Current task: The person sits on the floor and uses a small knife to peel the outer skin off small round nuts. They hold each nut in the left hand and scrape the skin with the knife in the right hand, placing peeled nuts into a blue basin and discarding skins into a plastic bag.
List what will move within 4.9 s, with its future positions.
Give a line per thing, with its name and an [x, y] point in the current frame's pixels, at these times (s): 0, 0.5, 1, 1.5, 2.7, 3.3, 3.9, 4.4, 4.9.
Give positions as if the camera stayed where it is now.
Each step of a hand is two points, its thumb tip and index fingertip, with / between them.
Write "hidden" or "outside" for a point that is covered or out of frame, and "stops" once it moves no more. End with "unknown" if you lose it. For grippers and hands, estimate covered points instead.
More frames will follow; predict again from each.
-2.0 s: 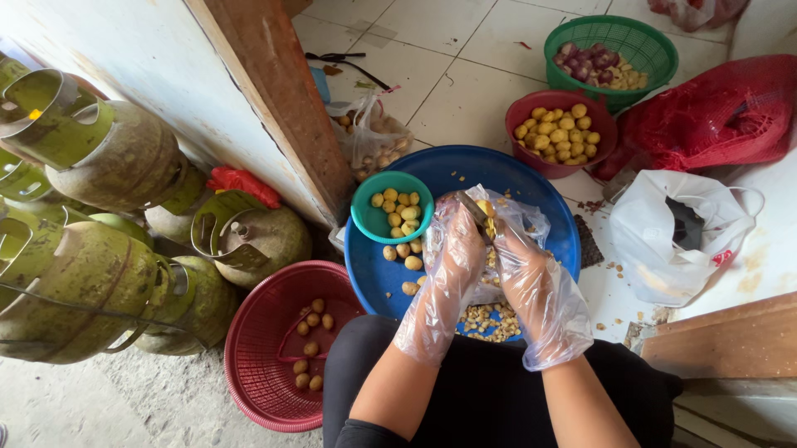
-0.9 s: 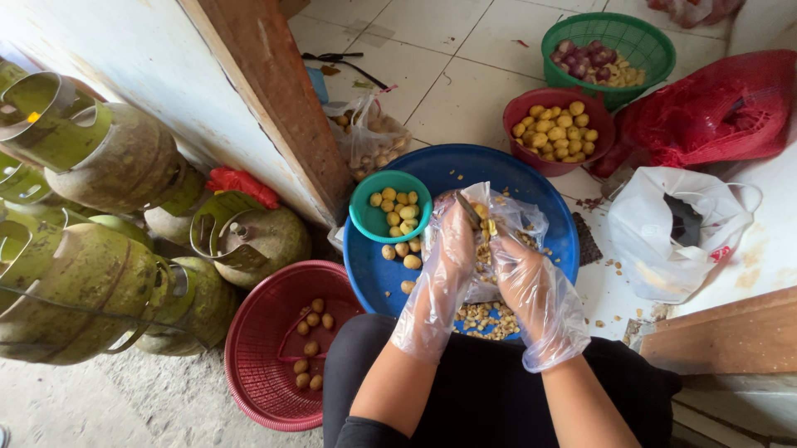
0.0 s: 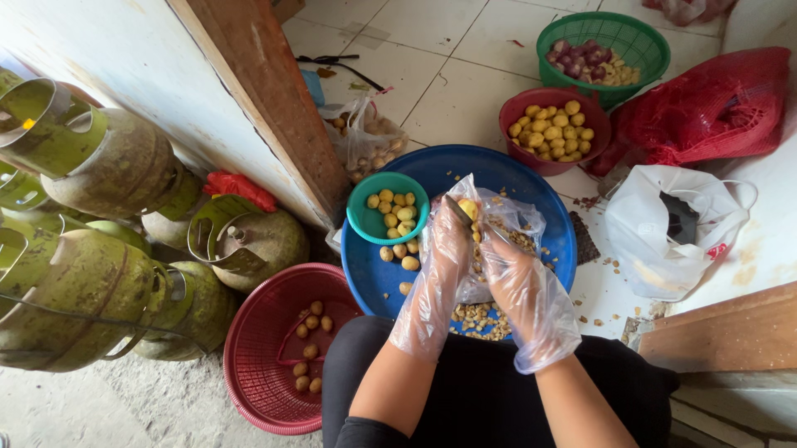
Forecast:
small knife: [464, 218] [456, 218] [483, 201] [483, 203] [497, 200] [496, 200] [470, 213] [490, 210] [472, 212]
small round yellow nut: [467, 210] [465, 212] [479, 219] [480, 220] [490, 219] [487, 219] [477, 209] [483, 223] [477, 217]
left hand: [451, 196]/[472, 204] [453, 201]/[471, 208] [466, 207]/[488, 213] [469, 203]/[487, 209] [478, 200]/[491, 210] [473, 201]/[497, 215] [462, 201]/[480, 209] [477, 203]/[488, 217] [462, 197]/[478, 196]
right hand: [483, 252]/[483, 231] [484, 251]/[477, 219] [494, 232]/[490, 223] [498, 239]/[493, 229] [506, 230]/[499, 227] [503, 227]/[497, 222] [486, 247]/[487, 222] [501, 237]/[491, 224] [489, 245]/[488, 225]

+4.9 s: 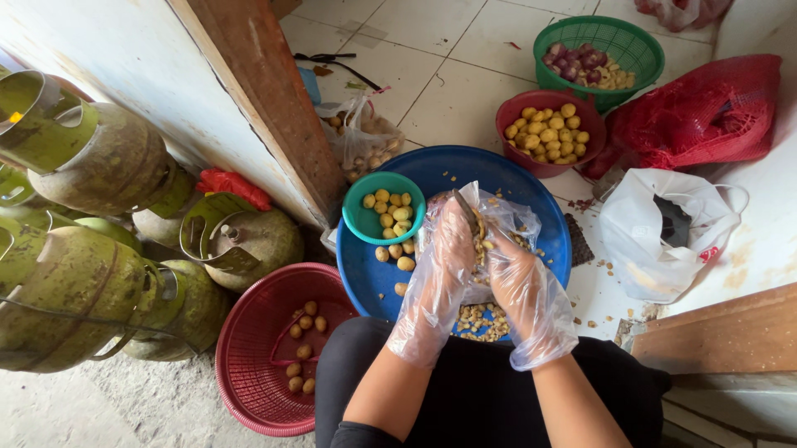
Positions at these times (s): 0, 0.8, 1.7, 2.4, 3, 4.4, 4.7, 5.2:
small knife: [470, 214] [489, 203] [475, 211] [482, 207] [468, 214] [502, 198] [484, 206] [474, 212]
left hand: [459, 200]/[475, 198] [477, 201]/[495, 211] [468, 208]/[480, 203] [459, 199]/[490, 205] [459, 203]/[480, 207] [474, 197]/[495, 206] [467, 202]/[489, 221] [473, 206]/[484, 208]
right hand: [486, 247]/[485, 227] [498, 234]/[494, 221] [491, 240]/[490, 218] [496, 236]/[496, 212] [495, 243]/[489, 217] [511, 232]/[509, 219] [505, 243]/[499, 229] [492, 240]/[491, 216]

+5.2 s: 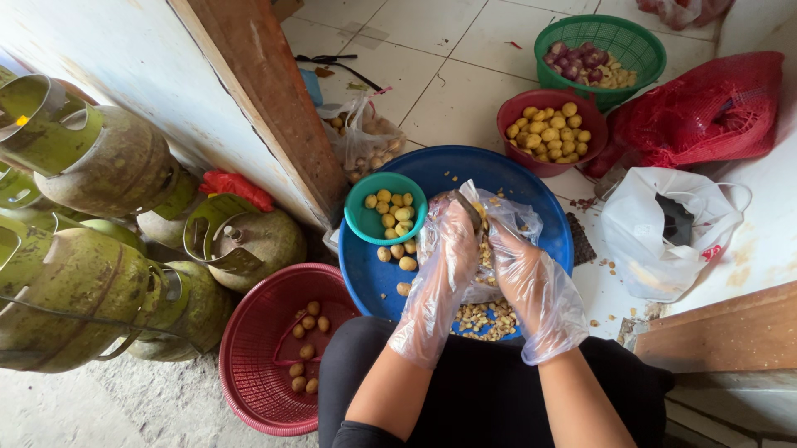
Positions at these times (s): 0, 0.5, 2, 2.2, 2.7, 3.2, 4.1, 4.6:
small knife: [472, 213] [510, 202] [557, 204] [537, 212] [484, 251] [507, 240] [517, 229] [506, 243]
left hand: [471, 206]/[482, 208] [450, 196]/[474, 208] [482, 167]/[491, 177] [451, 182]/[447, 190] [492, 181]/[482, 176] [486, 191]/[482, 184] [376, 270]/[376, 264] [374, 257]/[379, 251]
right hand: [490, 241]/[489, 217] [526, 234]/[509, 252] [571, 223]/[566, 221] [556, 232]/[553, 226] [496, 261]/[495, 265] [519, 258]/[518, 272] [526, 245]/[521, 238] [521, 258]/[519, 267]

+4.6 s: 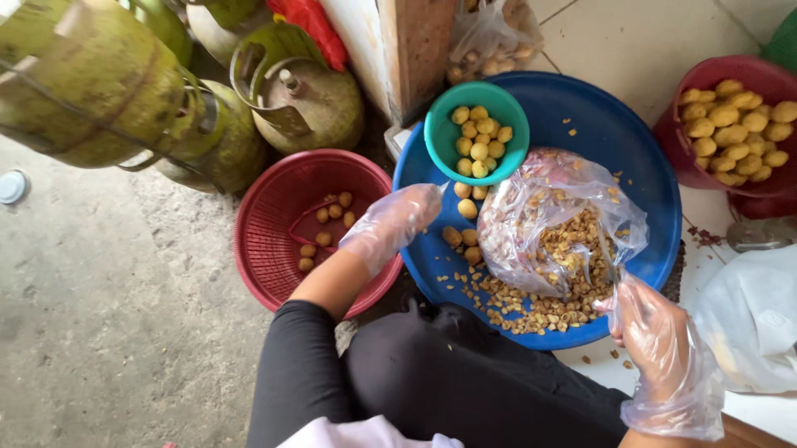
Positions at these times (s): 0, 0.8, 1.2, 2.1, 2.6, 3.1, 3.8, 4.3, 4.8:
small knife: [610, 260] [646, 245] [584, 223] [575, 227] [614, 242] [580, 233] [610, 219] [575, 230] [611, 225]
small round tan nut: hidden [574, 223] [578, 230] [604, 248] [627, 264] [584, 223] [615, 271] [577, 219] [607, 259]
left hand: [437, 198]/[444, 190] [559, 184]/[581, 200] [563, 192]/[578, 208] [590, 206]/[599, 226] [615, 219]/[623, 238] [569, 186]/[588, 209] [606, 224]/[618, 236] [565, 182]/[580, 202] [595, 214]/[602, 224]
right hand: [622, 290]/[609, 293] [646, 283]/[625, 278] [594, 274]/[605, 252] [588, 278]/[591, 249] [615, 275]/[589, 279] [590, 282]/[606, 252] [610, 266]/[617, 244] [586, 278]/[598, 250] [612, 268]/[620, 247]

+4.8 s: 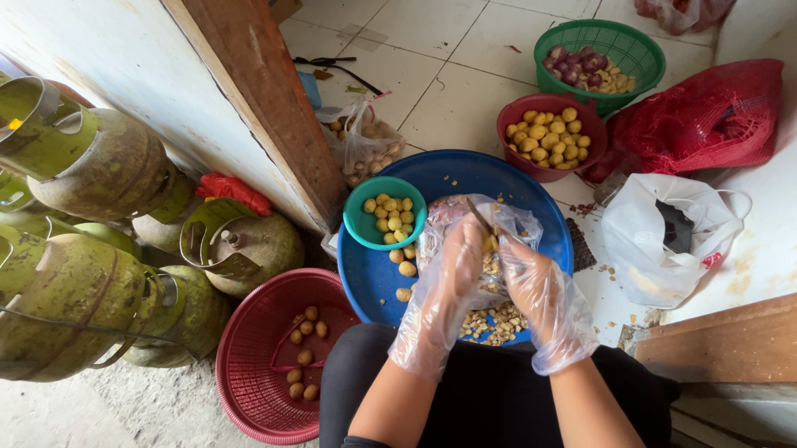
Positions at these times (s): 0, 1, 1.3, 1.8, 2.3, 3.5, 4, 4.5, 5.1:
small knife: [483, 221] [466, 227] [482, 224] [465, 229] [469, 226] [497, 213] [463, 232] [472, 227] [475, 223]
small round tan nut: [488, 243] [472, 230] [481, 238] [470, 233] [471, 237] [492, 231] [471, 226] [476, 228] [479, 232]
left hand: [466, 218]/[483, 226] [454, 208]/[469, 212] [467, 219]/[478, 210] [444, 214]/[469, 225] [448, 214]/[468, 218] [476, 208]/[497, 222] [456, 214]/[473, 222] stops
right hand: [498, 248]/[497, 233] [486, 259]/[489, 246] [495, 250]/[497, 239] [486, 264]/[484, 255] [487, 256]/[484, 241] [507, 242]/[502, 237] [485, 253]/[483, 238] [495, 259]/[493, 255] [492, 252]/[494, 243]

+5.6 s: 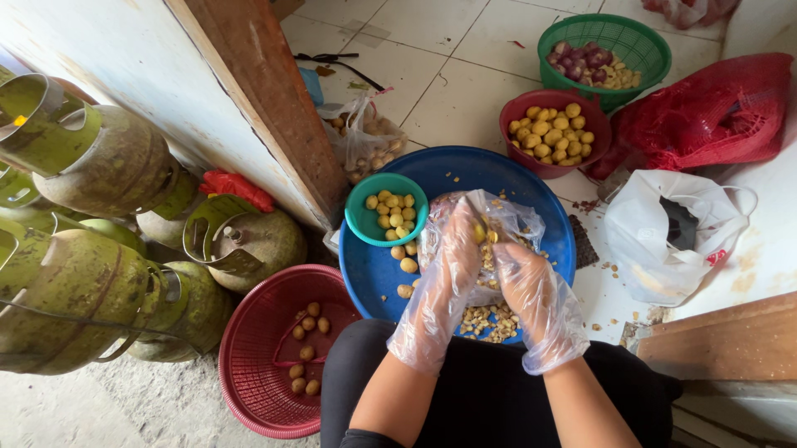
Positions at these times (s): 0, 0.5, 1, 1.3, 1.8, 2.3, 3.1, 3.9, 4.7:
left hand: [465, 206]/[487, 217] [467, 204]/[490, 217] [460, 213]/[479, 224] [465, 214]/[480, 225] [459, 226]/[487, 215] [475, 215]/[489, 226] [474, 219]/[483, 216] [469, 218]/[481, 208] [460, 206]/[472, 201]
right hand: [494, 249]/[494, 244] [499, 245]/[496, 228] [493, 253]/[489, 233] [491, 251]/[486, 230] [494, 250]/[494, 233] [500, 247]/[494, 229] [497, 241]/[496, 223] [499, 256]/[492, 249] [489, 256]/[488, 240]

